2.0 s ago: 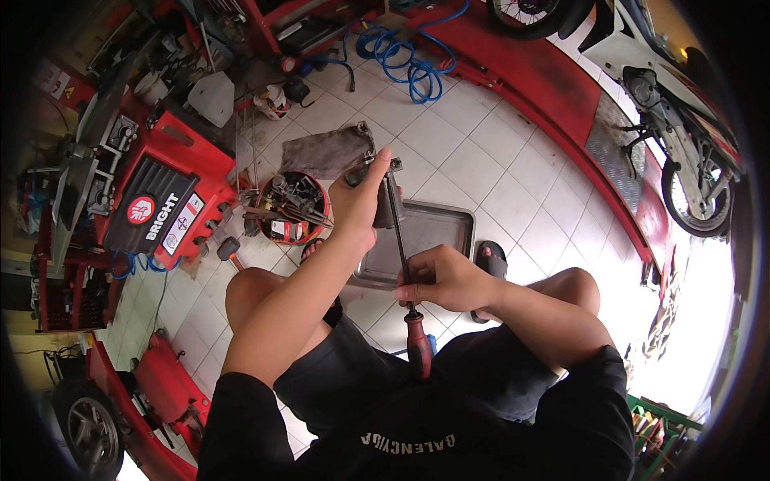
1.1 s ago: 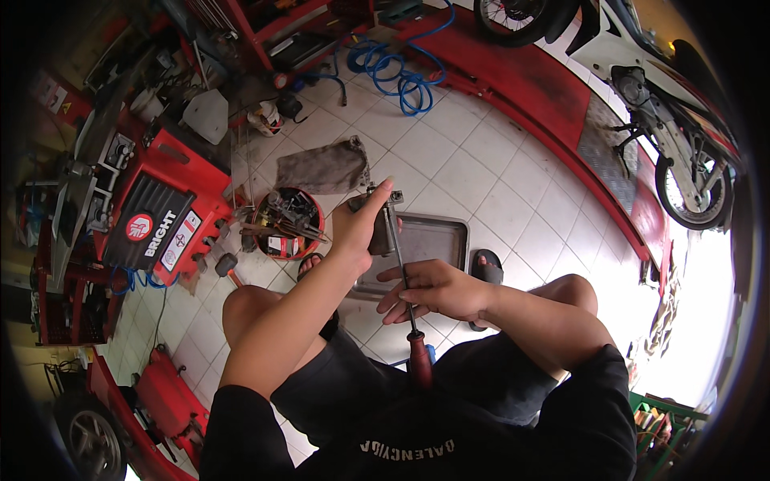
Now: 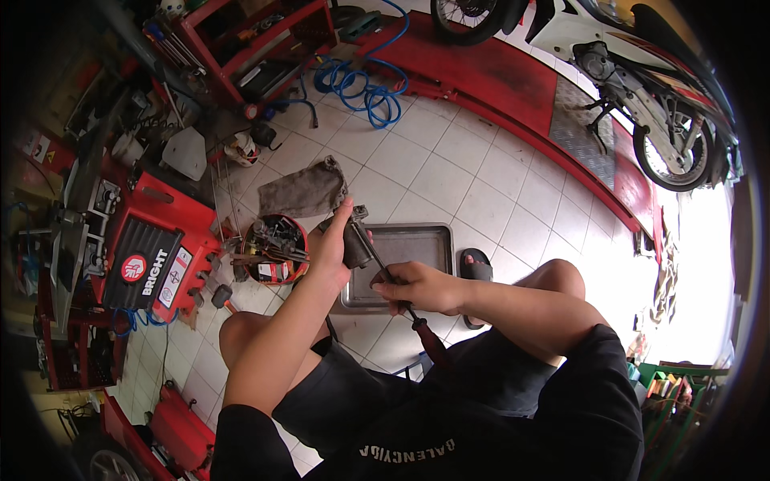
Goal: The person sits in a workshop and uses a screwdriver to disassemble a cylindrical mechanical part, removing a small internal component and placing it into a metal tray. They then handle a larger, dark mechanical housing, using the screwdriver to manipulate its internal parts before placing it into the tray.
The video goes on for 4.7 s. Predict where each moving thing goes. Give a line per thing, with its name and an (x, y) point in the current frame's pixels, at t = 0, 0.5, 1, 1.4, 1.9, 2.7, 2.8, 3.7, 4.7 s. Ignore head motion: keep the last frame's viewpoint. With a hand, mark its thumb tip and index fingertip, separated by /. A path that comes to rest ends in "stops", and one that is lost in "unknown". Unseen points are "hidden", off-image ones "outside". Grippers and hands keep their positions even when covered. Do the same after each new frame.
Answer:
red-handled screwdriver: (401, 297) (400, 309) (391, 315) (387, 310) (397, 315) (388, 312) (390, 311) (395, 309) (393, 299)
cylindrical metal motor housing: (355, 245) (358, 250) (358, 249) (355, 250) (354, 249) (356, 249) (357, 249) (357, 248) (316, 223)
metal motor end cap: (355, 214) (359, 219) (358, 217) (356, 218) (354, 217) (355, 217) (356, 217) (354, 216) (299, 200)
left hand: (351, 198)/(351, 216) (355, 203)/(355, 222) (351, 201)/(354, 221) (346, 200)/(352, 221) (344, 201)/(350, 220) (343, 199)/(351, 220) (344, 199)/(354, 219) (342, 199)/(354, 219) (284, 179)/(307, 192)
right hand: (377, 289)/(376, 290) (378, 311)/(385, 299) (381, 309)/(370, 306) (386, 314)/(363, 306) (384, 323)/(365, 305) (379, 310)/(367, 310) (383, 316)/(366, 308) (381, 316)/(384, 308) (373, 288)/(381, 293)

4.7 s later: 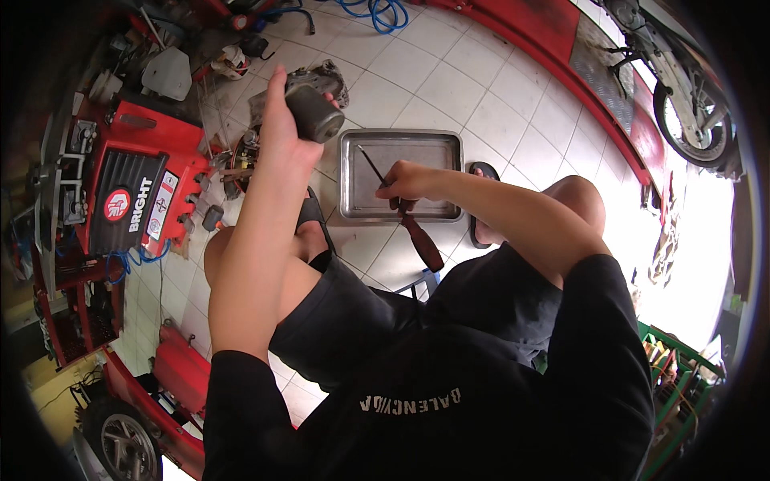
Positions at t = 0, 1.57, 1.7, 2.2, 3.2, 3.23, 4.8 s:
red-handled screwdriver: (401, 208) (430, 27) (450, 61) (382, 64) (357, 127) (356, 130) (377, 142)
cylindrical metal motor housing: (315, 117) (295, 100) (307, 95) (370, 111) (306, 107) (306, 108) (315, 118)
metal motor end cap: (296, 91) (274, 73) (289, 67) (346, 87) (282, 85) (282, 86) hidden
left hand: (278, 67)/(305, 83) (240, 71)/(283, 70) (253, 71)/(296, 67) (310, 79)/(343, 81) (260, 66)/(291, 74) (259, 67)/(291, 75) (283, 72)/(293, 87)
right hand: (379, 195)/(386, 201) (426, 11)/(403, 20) (438, 74)/(443, 82) (368, 140)/(402, 139) (404, 173)/(398, 154) (406, 174)/(399, 156) (414, 184)/(401, 149)

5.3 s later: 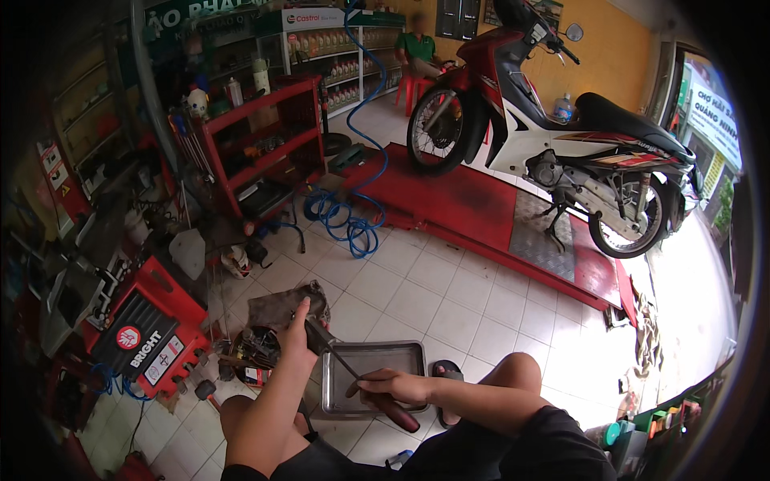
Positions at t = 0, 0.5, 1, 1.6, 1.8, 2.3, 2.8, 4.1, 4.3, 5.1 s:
red-handled screwdriver: (359, 379) (359, 393) (353, 409) (362, 407) (369, 397) (366, 404) (364, 403) (365, 414) (367, 414) (374, 406)
cylindrical metal motor housing: (318, 337) (331, 347) (336, 353) (342, 356) (340, 355) (340, 357) (339, 355) (333, 356) (331, 359) (339, 358)
left hand: (307, 299)/(306, 309) (328, 310)/(325, 318) (336, 314)/(331, 323) (341, 318)/(335, 327) (340, 316)/(334, 327) (338, 317)/(335, 329) (337, 315)/(334, 327) (331, 318)/(331, 330) (331, 319)/(332, 332) (339, 320)/(337, 330)
right hand: (362, 388)/(352, 395) (359, 407)/(361, 406) (356, 406)/(338, 403) (357, 400)/(344, 401) (361, 396)/(355, 398) (360, 395)/(343, 392) (357, 391)/(342, 388) (354, 397)/(337, 382) (352, 396)/(345, 386) (352, 396)/(356, 395)

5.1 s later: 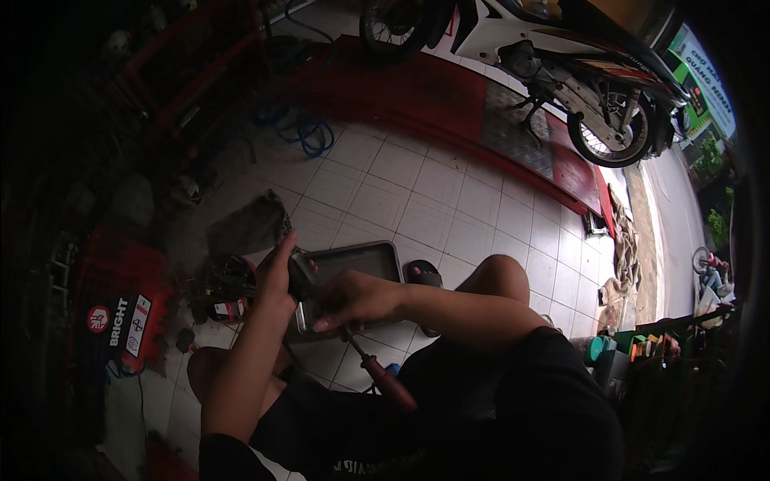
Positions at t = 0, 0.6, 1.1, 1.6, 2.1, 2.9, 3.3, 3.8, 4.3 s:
red-handled screwdriver: (346, 334) (349, 333) (339, 340) (333, 330) (336, 264) (357, 265) stops
cylindrical metal motor housing: (300, 279) (304, 280) (303, 279) (306, 281) (308, 279) (322, 287) stops
metal motor end cap: hidden (291, 253) (291, 253) (292, 255) (297, 252) (311, 261) stops
left hand: (292, 234)/(294, 245) (294, 229)/(295, 243) (289, 229)/(294, 241) (299, 234)/(301, 250) (291, 231)/(303, 247) (302, 246)/(306, 253) stops
right hand: (318, 327)/(324, 323) (330, 320)/(326, 320) (325, 322)/(317, 320) (320, 313)/(310, 319) (331, 274)/(335, 266) (323, 268)/(328, 264) stops

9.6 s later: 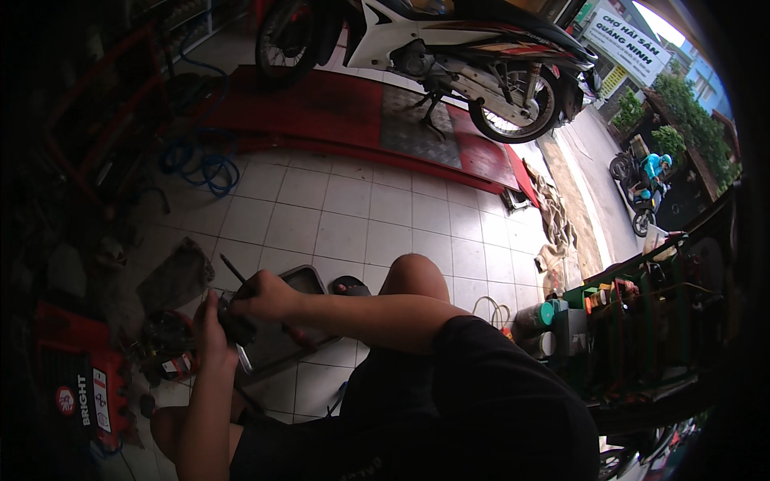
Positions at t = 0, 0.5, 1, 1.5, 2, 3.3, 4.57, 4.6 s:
red-handled screwdriver: (265, 303) (262, 297) (265, 308) (281, 318) (301, 333) (254, 276) stops
cylindrical metal motor housing: (237, 326) (235, 325) (227, 317) (210, 313) (211, 312) (216, 315) stops
metal motor end cap: (224, 302) (222, 300) (207, 300) (191, 300) (190, 296) (197, 293) stops
left hand: (210, 290)/(219, 294) (208, 289)/(213, 292) (196, 286)/(209, 291) (177, 285)/(187, 286) (174, 284)/(184, 286) (182, 280)/(194, 287) (202, 284)/(197, 280) (202, 283)/(197, 280)
right hand: (236, 308)/(238, 303) (238, 308)/(241, 301) (241, 323)/(242, 313) (251, 315)/(260, 318) (271, 342)/(282, 340) (235, 292)/(233, 307) (226, 328)/(227, 300) (226, 328)/(227, 300)

